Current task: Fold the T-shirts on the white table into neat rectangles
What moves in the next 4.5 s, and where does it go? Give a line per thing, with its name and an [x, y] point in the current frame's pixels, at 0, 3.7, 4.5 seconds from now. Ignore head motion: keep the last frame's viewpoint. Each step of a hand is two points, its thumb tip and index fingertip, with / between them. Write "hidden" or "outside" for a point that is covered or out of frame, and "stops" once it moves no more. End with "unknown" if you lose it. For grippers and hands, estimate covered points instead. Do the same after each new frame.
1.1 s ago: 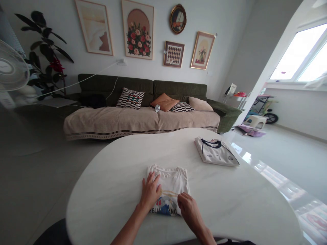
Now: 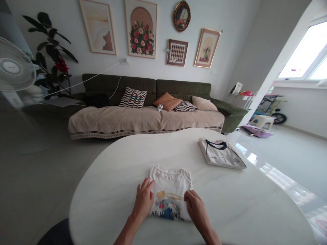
light grey T-shirt with blue print: hidden [195, 162] [189, 177]
pile of pink and white T-shirts: hidden [163, 153] [143, 178]
left hand: [148, 194]/[155, 182] [162, 198]/[161, 195] [145, 176]/[141, 169]
right hand: [190, 200]/[184, 204] [197, 137]/[195, 133] [196, 162]/[194, 160]

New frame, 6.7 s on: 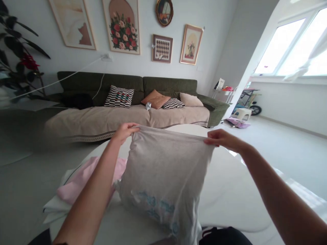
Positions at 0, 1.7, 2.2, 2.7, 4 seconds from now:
light grey T-shirt with blue print: [163, 180] [158, 188] [158, 188] [168, 175] [171, 184]

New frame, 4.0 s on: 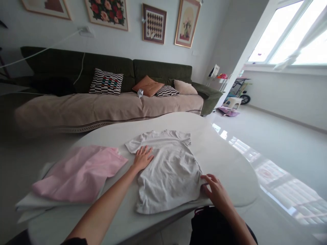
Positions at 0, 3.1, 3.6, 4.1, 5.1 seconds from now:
left hand: [153, 157]/[152, 149] [141, 137]/[143, 132] [142, 133]/[143, 134] [154, 144]/[153, 139] [157, 160]/[155, 150]
right hand: [204, 187]/[198, 183] [154, 205]/[155, 187] unknown

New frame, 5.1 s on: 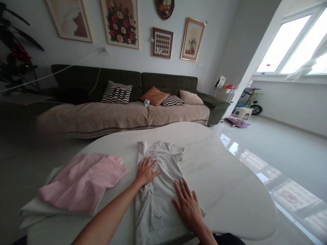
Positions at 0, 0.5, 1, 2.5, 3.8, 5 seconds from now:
light grey T-shirt with blue print: [163, 187] [163, 187] hidden [157, 192] [154, 187] [152, 181]
left hand: [159, 172]/[157, 161] [159, 172]/[157, 160] [159, 171]/[156, 160] [158, 169]/[155, 163] [151, 150]/[149, 148] [155, 160]/[155, 152]
right hand: [176, 202]/[176, 186] [183, 154]/[184, 160] unknown

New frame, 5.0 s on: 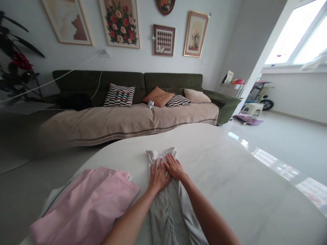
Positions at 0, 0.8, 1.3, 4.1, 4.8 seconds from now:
light grey T-shirt with blue print: [170, 201] [167, 191] [170, 195] [178, 211] [175, 206]
left hand: [171, 173]/[169, 163] [170, 175]/[169, 162] [173, 173]/[167, 160] [163, 179]/[163, 178] [153, 176]/[152, 175]
right hand: [166, 162]/[167, 156] [147, 151]/[149, 149] [161, 155]/[164, 149] unknown

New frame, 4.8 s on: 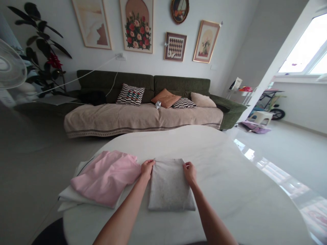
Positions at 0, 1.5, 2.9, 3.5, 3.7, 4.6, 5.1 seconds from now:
light grey T-shirt with blue print: [170, 185] [170, 184] [172, 204] [175, 168] [172, 192] [183, 198] [189, 204]
left hand: [155, 162]/[154, 161] [156, 158]/[155, 158] [154, 180]/[153, 174] [162, 188]/[164, 173] [167, 218]/[173, 207] [180, 221]/[185, 212] [171, 219]/[172, 200]
right hand: [184, 164]/[184, 165] [185, 163]/[183, 164] [181, 174]/[182, 170] [202, 171]/[197, 160] [204, 199]/[194, 189] [184, 195]/[187, 184] [204, 181]/[205, 181]

